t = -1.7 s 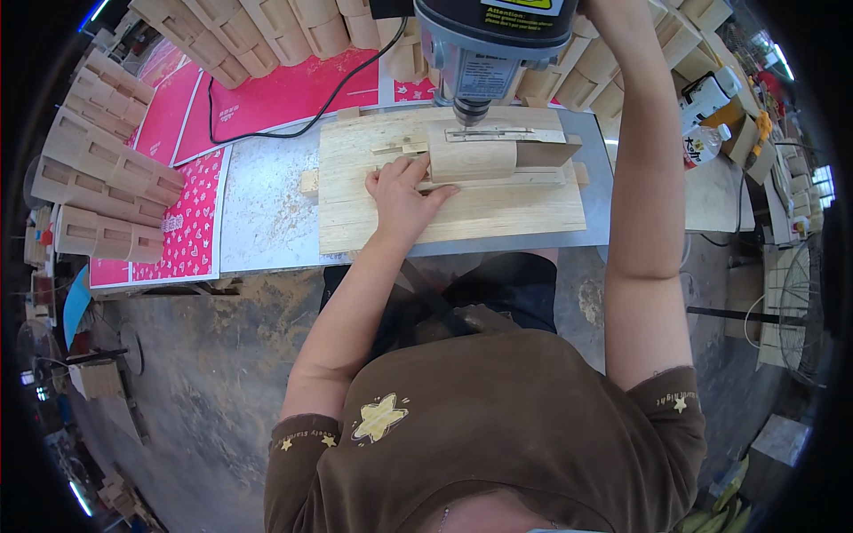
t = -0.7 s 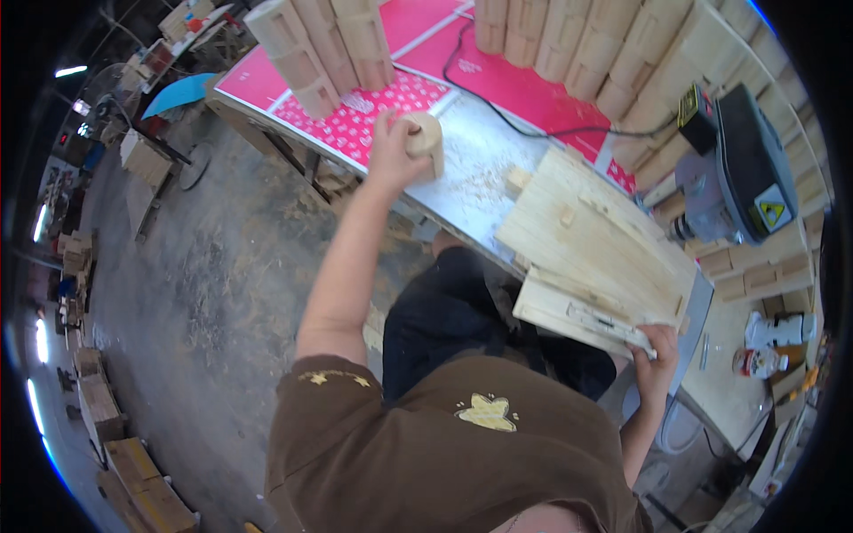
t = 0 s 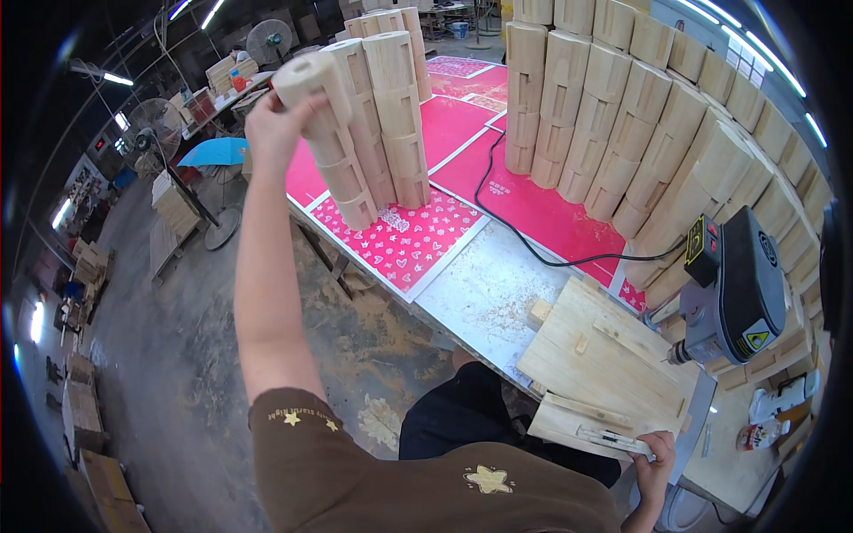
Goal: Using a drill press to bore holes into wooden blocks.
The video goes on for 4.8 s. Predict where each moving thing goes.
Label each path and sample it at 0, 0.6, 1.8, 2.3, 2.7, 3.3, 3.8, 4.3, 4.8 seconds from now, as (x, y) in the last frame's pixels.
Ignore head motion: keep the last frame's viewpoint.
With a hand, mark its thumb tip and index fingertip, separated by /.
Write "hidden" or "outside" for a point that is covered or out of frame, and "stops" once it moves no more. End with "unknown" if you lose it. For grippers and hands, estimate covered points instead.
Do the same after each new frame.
wooden drilling jig: (596, 432) (596, 432) (584, 443) (595, 470) (602, 470) (610, 459) (619, 442) (618, 417) (621, 416)
left hand: (322, 102)/(297, 97) (323, 90)/(283, 91) (520, 259)/(517, 237) (622, 400)/(634, 379) (573, 331)/(563, 305) (506, 317)/(501, 288) (490, 310)/(474, 286) (684, 192)/(662, 147) (713, 157)/(683, 118)
right hand: (632, 456)/(641, 443) (627, 459)/(640, 447) (624, 473)/(632, 458) (616, 499)/(628, 485) (624, 499)/(636, 485) (635, 492)/(647, 477) (647, 476)/(659, 463) (643, 436)/(658, 422) (643, 436)/(657, 422)

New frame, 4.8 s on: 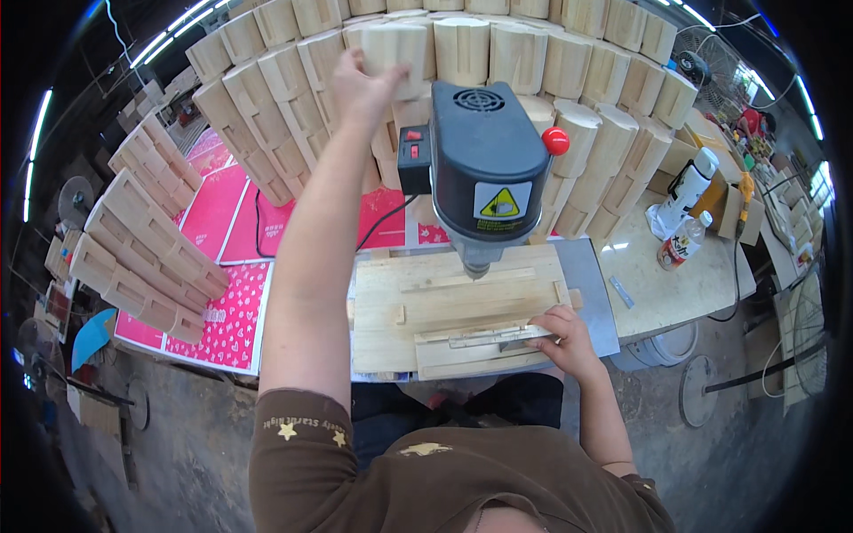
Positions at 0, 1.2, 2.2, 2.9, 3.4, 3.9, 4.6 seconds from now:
rounded slotted wooden block: (395, 60) (454, 339) (460, 296) (463, 296) (486, 291) (488, 293) (452, 300)
wooden drilling jig: (490, 345) (499, 335) (508, 293) (508, 295) (531, 290) (530, 292) (507, 289)
drill press feed lever with red knob: (554, 144) hidden hidden (545, 255) (560, 125) (546, 253) (506, 137)
left hand: (403, 65)/(359, 55) (439, 301)/(441, 300) (440, 332)/(428, 301) (442, 328)/(433, 305) (460, 326)/(448, 296) (466, 327)/(454, 296) (451, 321)/(436, 308)
right hand: (531, 346)/(533, 326) (521, 328)/(518, 310) (582, 177)/(582, 157) (538, 284)/(531, 269) (536, 104)/(539, 116) (535, 283)/(532, 284) (513, 214)/(525, 181)

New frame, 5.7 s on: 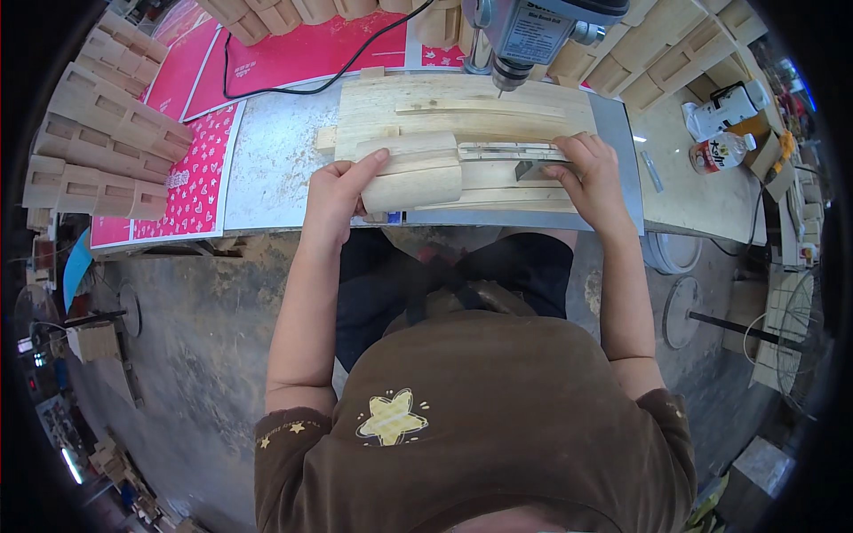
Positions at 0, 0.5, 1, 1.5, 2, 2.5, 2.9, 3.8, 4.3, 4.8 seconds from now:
rounded slotted wooden block: (411, 172) (496, 150) (475, 119) (474, 119) (476, 120) (507, 123) (510, 121) (425, 148) (397, 186) (462, 174)
wooden drilling jig: (507, 173) (549, 162) (529, 126) (536, 129) (538, 131) (566, 134) (565, 131) (526, 157) (499, 190) (526, 183)
drill press feed lever with red knob: hidden hidden hidden (654, 8) (605, 80) (655, 19) (600, 82) hidden hidden hidden
left hand: (380, 150)/(376, 177) (472, 170)/(440, 152) (446, 164)/(429, 124) (445, 166)/(432, 120) (446, 163)/(435, 119) (476, 165)/(467, 120) (477, 164)/(465, 119) (404, 184)/(386, 163) (368, 167)/(362, 193) (434, 165)/(427, 174)
right hand: (549, 170)/(554, 146) (554, 165)/(561, 141) (546, 116)/(550, 91) outside (600, 112)/(595, 109) outside (592, 120)/(581, 113) (566, 159)/(574, 138) (545, 184)/(554, 160) (547, 185)/(557, 160)

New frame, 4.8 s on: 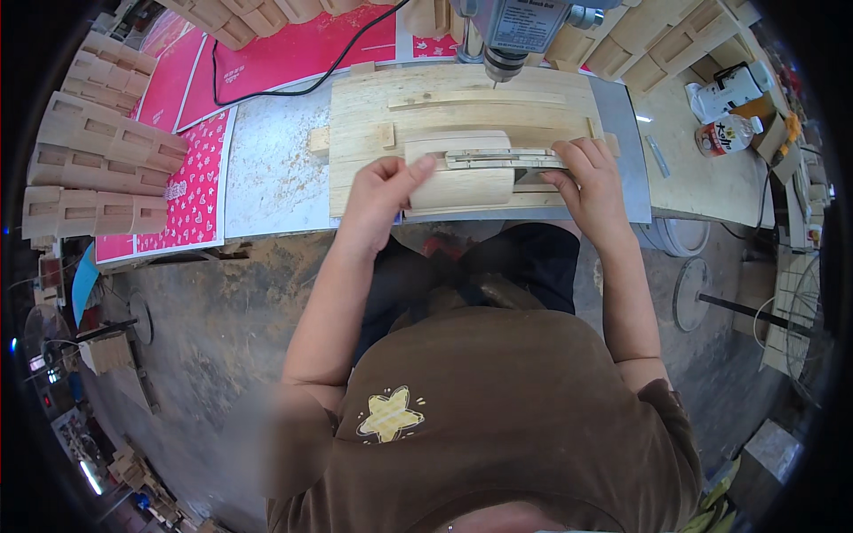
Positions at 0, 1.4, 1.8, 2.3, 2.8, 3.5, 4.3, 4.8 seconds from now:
rounded slotted wooden block: (458, 171) (465, 115) (459, 117) (464, 116) (493, 116) (499, 114) (423, 178) (174, 198)
wooden drilling jig: (525, 176) (531, 120) (524, 122) (529, 122) (554, 122) (562, 121) (506, 204) (487, 210)
drill press feed lever with red knob: hidden hidden (616, 38) (617, 51) (620, 30) outside hidden hidden
left hand: (428, 163)/(422, 171) (438, 160)/(421, 122) (433, 161)/(416, 125) (435, 162)/(420, 124) (465, 157)/(453, 117) (471, 159)/(453, 117) (390, 209)/(384, 168) (176, 209)/(170, 188)

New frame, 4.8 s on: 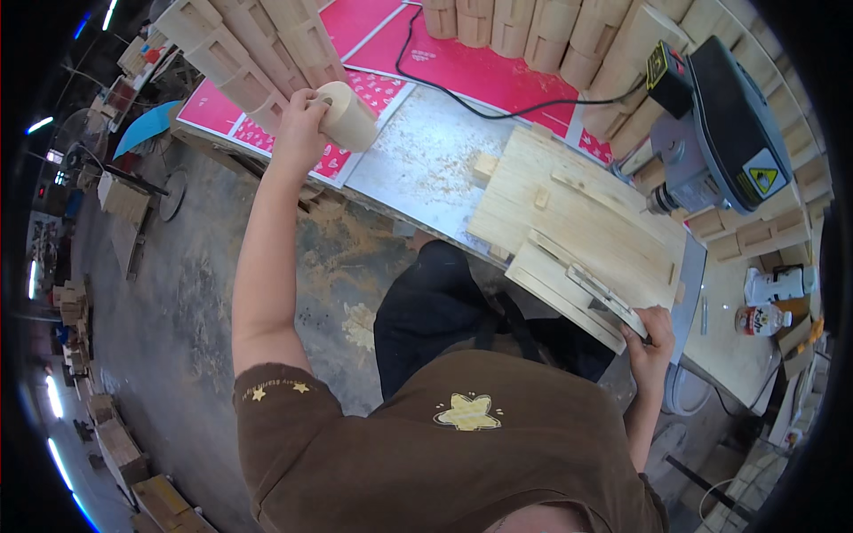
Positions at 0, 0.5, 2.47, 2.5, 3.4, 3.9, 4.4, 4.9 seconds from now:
rounded slotted wooden block: (346, 117) (300, 100) stops
rounded slotted wooden block: hidden hidden (528, 142) (519, 166) (601, 252) (604, 219) (598, 216) (595, 213)
wooden drilling jig: (580, 293) (580, 297) (609, 283) (605, 277) (631, 279) (642, 243) stops
drill press feed lever with red knob: hidden hidden hidden hidden hidden hidden (765, 179) (708, 222)
left hand: (320, 127)/(328, 106) (310, 101)/(296, 93) (534, 112)/(530, 89) (527, 145)/(527, 121) (581, 272)/(576, 218) (569, 242)/(573, 200) (560, 234)/(568, 201) (557, 231)/(567, 199)
right hand: (622, 329)/(634, 316) (621, 338)/(631, 324) (647, 329)/(660, 310) (646, 318)/(659, 299) (644, 287)/(657, 267) (651, 246)/(666, 227) (786, 155)/(778, 147) (694, 250)/(699, 237)

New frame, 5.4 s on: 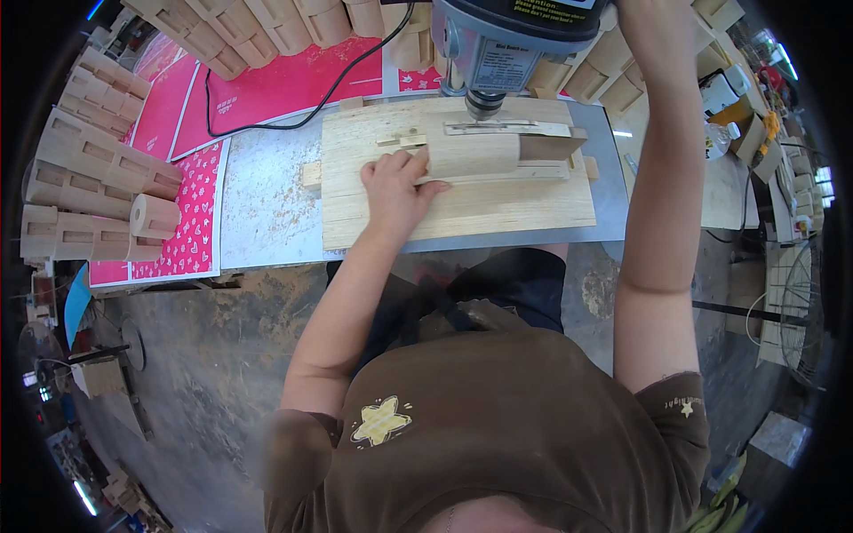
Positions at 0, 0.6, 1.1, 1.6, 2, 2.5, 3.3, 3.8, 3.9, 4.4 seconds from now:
rounded slotted wooden block: (473, 147) (485, 143) (486, 145) (464, 158) (346, 197) (384, 220) (473, 145) (448, 148) stops
wooden drilling jig: (532, 148) (537, 144) (543, 148) (526, 162) (483, 202) (485, 219) (526, 151) (508, 149) stops
drill press feed lever with red knob: (616, 7) (569, 92) outside outside hidden hidden hidden hidden (621, 4) (578, 85)
left hand: (441, 188)/(431, 151) (453, 183)/(443, 146) (456, 185)/(443, 151) (439, 194)/(426, 169) (323, 202)/(318, 207) (354, 197)/(348, 221) (450, 201)/(424, 154) (425, 190)/(410, 154) stops
right hand: outside (561, 129)/(554, 127) outside (543, 166)/(546, 140) (535, 196)/(538, 174) (537, 207)/(538, 183) (535, 150)/(538, 124) (624, 28)/(623, 18) outside (577, 124)/(571, 113)

